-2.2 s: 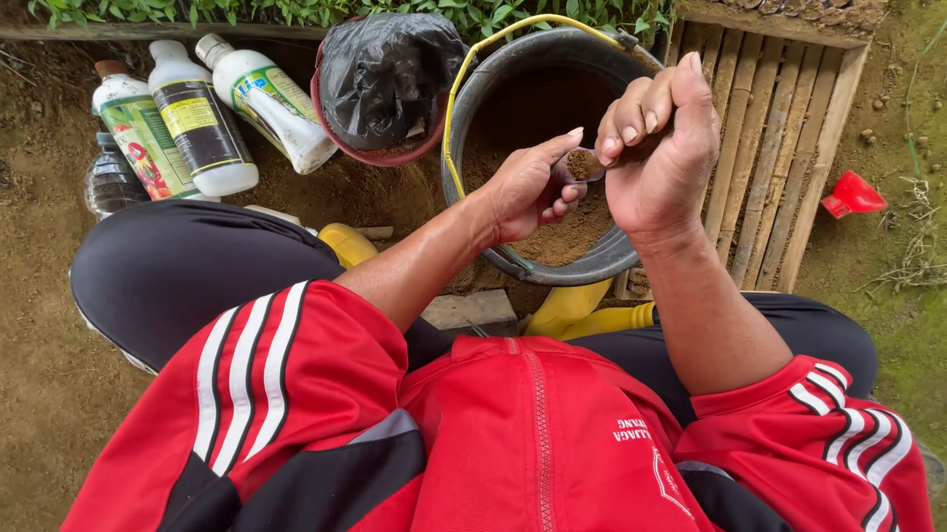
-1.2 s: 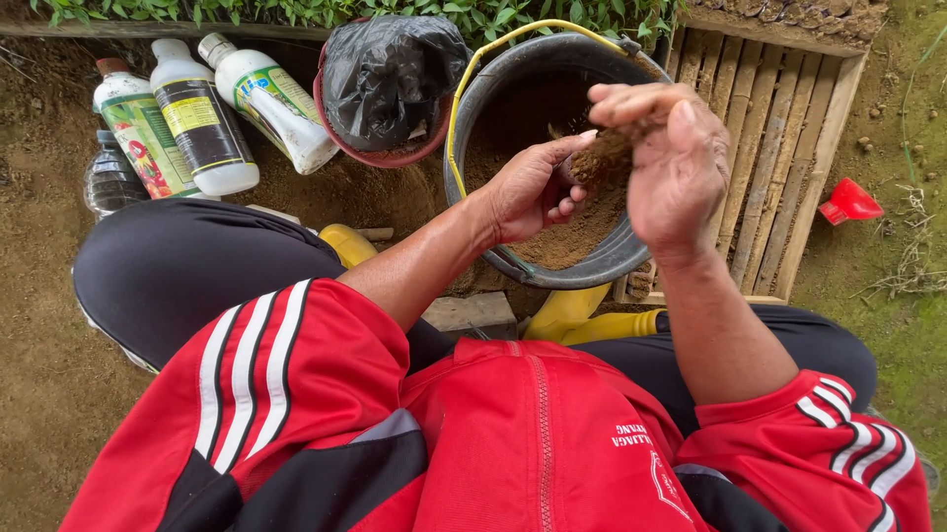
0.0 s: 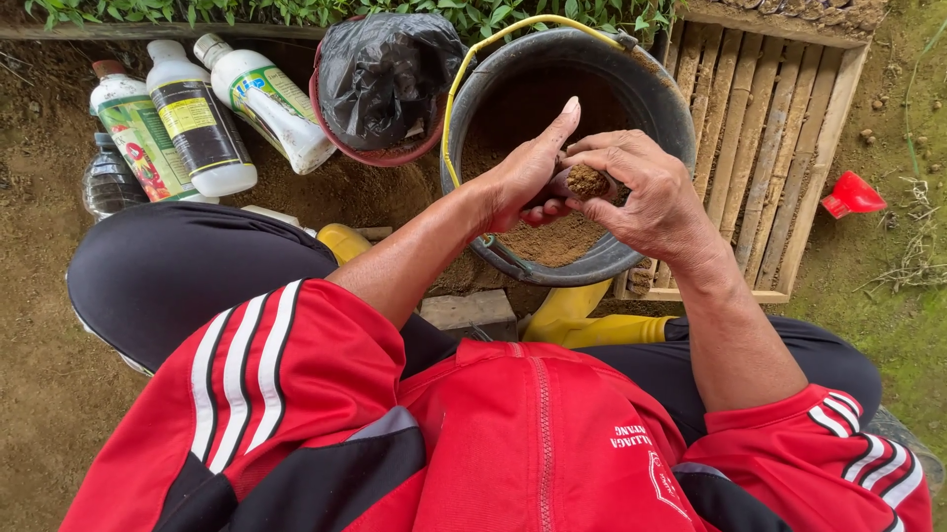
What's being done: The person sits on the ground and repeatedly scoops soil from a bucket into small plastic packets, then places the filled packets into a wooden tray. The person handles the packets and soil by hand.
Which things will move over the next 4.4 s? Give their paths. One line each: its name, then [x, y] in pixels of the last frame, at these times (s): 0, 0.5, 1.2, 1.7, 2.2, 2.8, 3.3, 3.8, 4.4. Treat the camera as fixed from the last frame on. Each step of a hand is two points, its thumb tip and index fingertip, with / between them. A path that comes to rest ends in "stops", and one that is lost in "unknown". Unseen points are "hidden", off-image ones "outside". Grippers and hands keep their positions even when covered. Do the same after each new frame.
small plastic soil packet: [579, 182] [569, 195] [596, 191] [714, 131] hidden hidden [678, 175] [674, 178] [669, 181]
left hand: [576, 99]/[591, 177] [575, 110]/[599, 188] [577, 113]/[604, 184] [570, 202]/[556, 159] [572, 192]/[560, 160] stops
right hand: [560, 197]/[569, 161] [570, 203]/[569, 173] [596, 201]/[587, 165] [709, 140]/[702, 140] [670, 168]/[661, 176] [689, 198]/[656, 175] [699, 195]/[676, 149] [680, 203]/[656, 191] [689, 202]/[664, 177]

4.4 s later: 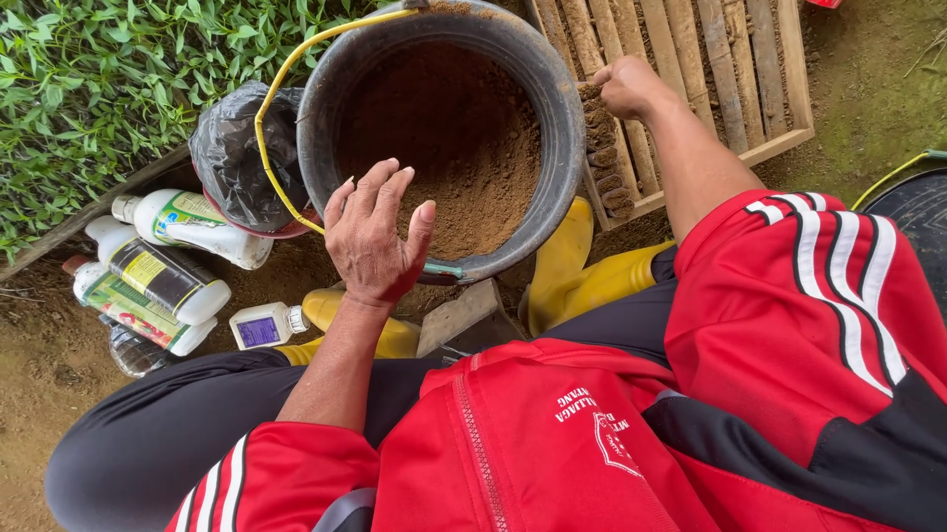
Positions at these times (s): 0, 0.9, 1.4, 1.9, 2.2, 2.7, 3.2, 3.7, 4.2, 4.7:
left hand: [427, 201]/[411, 172] [431, 198]/[412, 170] [403, 208]/[405, 184] [420, 266]/[405, 215] [414, 242]/[402, 208] [420, 227]/[407, 194] [360, 206]/[371, 160] [190, 154]/[200, 147] [284, 183]/[313, 190] [277, 149]/[298, 159]
right hand: [621, 105]/[585, 90] [631, 84]/[596, 42] unknown

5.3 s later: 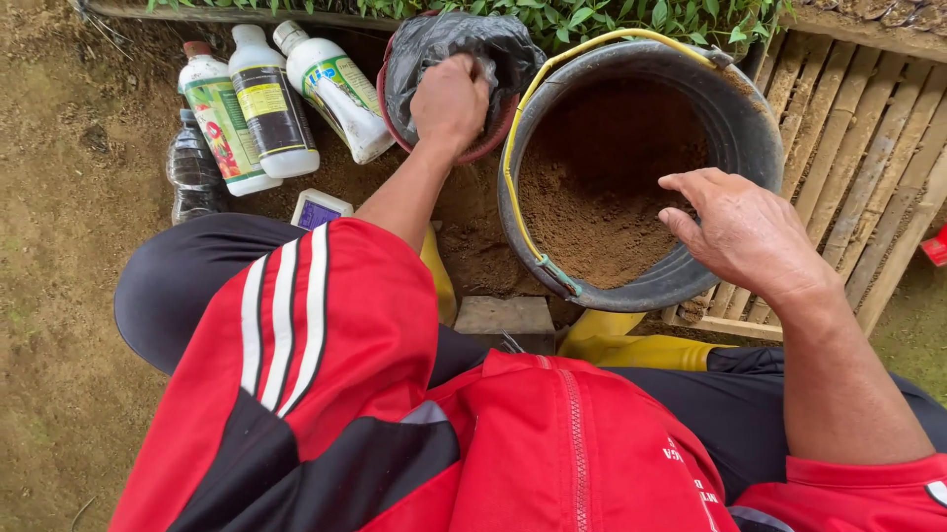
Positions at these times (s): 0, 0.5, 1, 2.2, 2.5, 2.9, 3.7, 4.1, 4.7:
small plastic soil packet: hidden [567, 52] [643, 174] [664, 165] [664, 168] [657, 166] [655, 164] [665, 163] [627, 125]
crumpled empty clear plastic packet: hidden hidden hidden [637, 199] [644, 203] [641, 201] [636, 198] [643, 198] [619, 186]
left hand: [484, 71]/[486, 85] [558, 54]/[557, 63] [634, 170]/[641, 169] [649, 145]/[642, 134] [652, 165]/[646, 147] [648, 158]/[649, 156] [631, 169]/[644, 150] [654, 182]/[671, 145] [623, 162]/[643, 112]
right hand: [668, 215]/[666, 181] [680, 193]/[669, 171] [659, 173]/[654, 171] [694, 160]/[688, 168] [681, 160]/[676, 168] [675, 162]/[669, 150] [665, 167]/[668, 170] [671, 166]/[671, 166] [613, 217]/[599, 203]

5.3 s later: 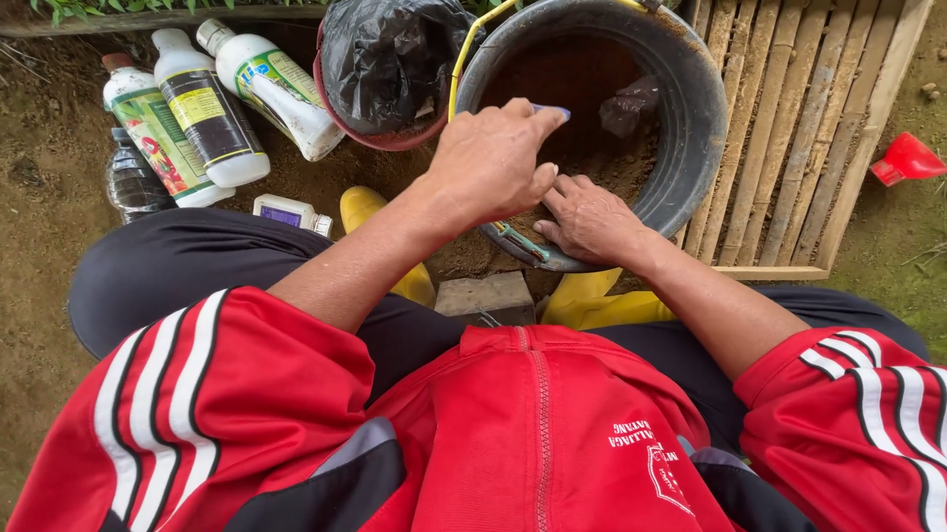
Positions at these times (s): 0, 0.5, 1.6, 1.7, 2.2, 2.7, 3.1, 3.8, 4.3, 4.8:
small plastic soil packet: [553, 114] [551, 137] [561, 136] [562, 135] [564, 132] [560, 126] [550, 124] [547, 123] [550, 120] [556, 123]
left hand: [550, 166]/[561, 115] [547, 189]/[549, 147] [551, 163]/[561, 163] [553, 163]/[564, 168] [553, 159]/[564, 162] [550, 159]/[563, 141] [541, 158]/[553, 137] [545, 157]/[555, 127] [546, 159]/[555, 135] [543, 156]/[558, 137]
right hand: [537, 227]/[541, 190] [639, 132]/[642, 96] [671, 32]/[643, 67] [665, 34]/[634, 80] [649, 48]/[626, 99] [553, 188]/[546, 171] [534, 202]/[533, 203] [604, 150]/[558, 128] [615, 130]/[586, 127] [534, 226]/[544, 217]

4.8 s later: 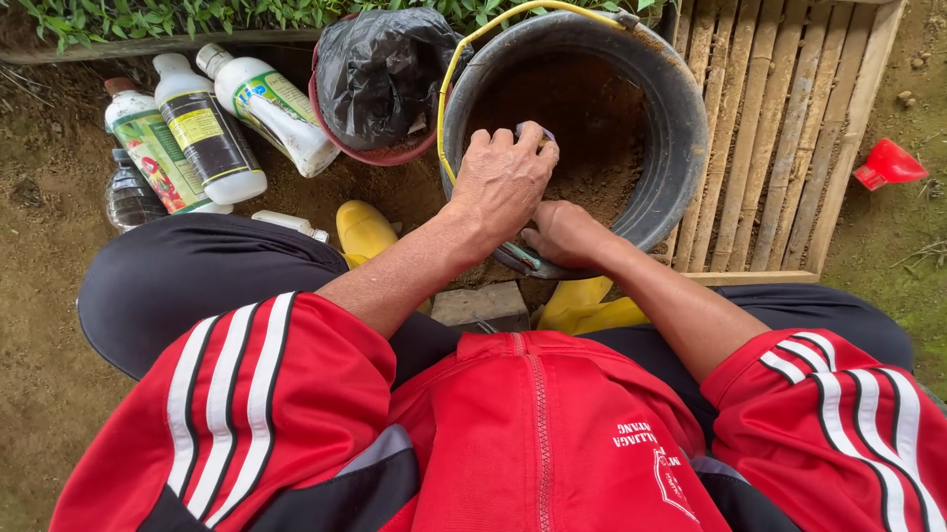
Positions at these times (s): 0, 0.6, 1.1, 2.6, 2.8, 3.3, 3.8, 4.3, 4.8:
small plastic soil packet: [543, 136] [544, 140] [553, 139] [554, 135] [553, 132] [555, 137] [549, 129] [558, 148] [569, 162]
left hand: [532, 167]/[545, 149] [533, 165]/[545, 157] [541, 163]/[552, 154] [555, 98]/[589, 142] [561, 110]/[583, 135] [562, 105]/[570, 124] [560, 93]/[567, 113] [566, 113]/[571, 147] [586, 129]/[583, 157]
right hand: [525, 235]/[535, 227] [618, 75]/[583, 97] [569, 164]/[535, 115] [604, 108]/[593, 91] [612, 124]/[591, 108] [600, 128]/[588, 120] [522, 215]/[522, 212] [687, 34]/[664, 110] [673, 48]/[640, 128]

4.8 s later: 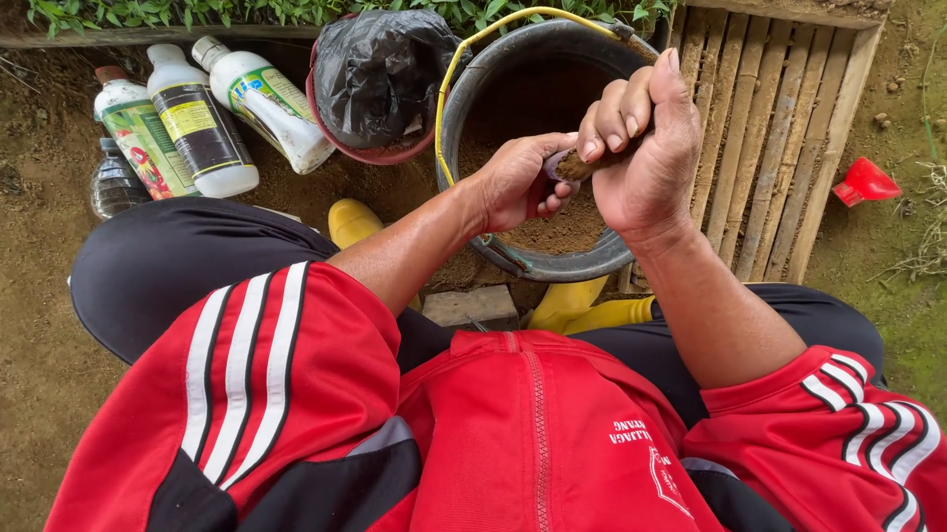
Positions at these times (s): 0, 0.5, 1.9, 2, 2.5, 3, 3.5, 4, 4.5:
small plastic soil packet: [565, 166] [568, 166] [558, 164] [558, 165] [558, 176] [551, 181] [545, 187] [565, 188] [804, 198]
left hand: [582, 134]/[578, 161] [584, 135]/[584, 157] [541, 80]/[595, 153] [538, 79]/[585, 165] [539, 80]/[571, 177] [528, 85]/[609, 160] [530, 85]/[604, 151] [531, 88]/[600, 145] [591, 207]/[580, 173]
right hand: [669, 56]/[636, 132] [670, 59]/[636, 138] [544, 182]/[550, 139] [547, 179]/[550, 143] [551, 186]/[547, 153] [553, 195]/[534, 155] [548, 186]/[545, 169] [558, 195]/[551, 167] [790, 209]/[784, 206]

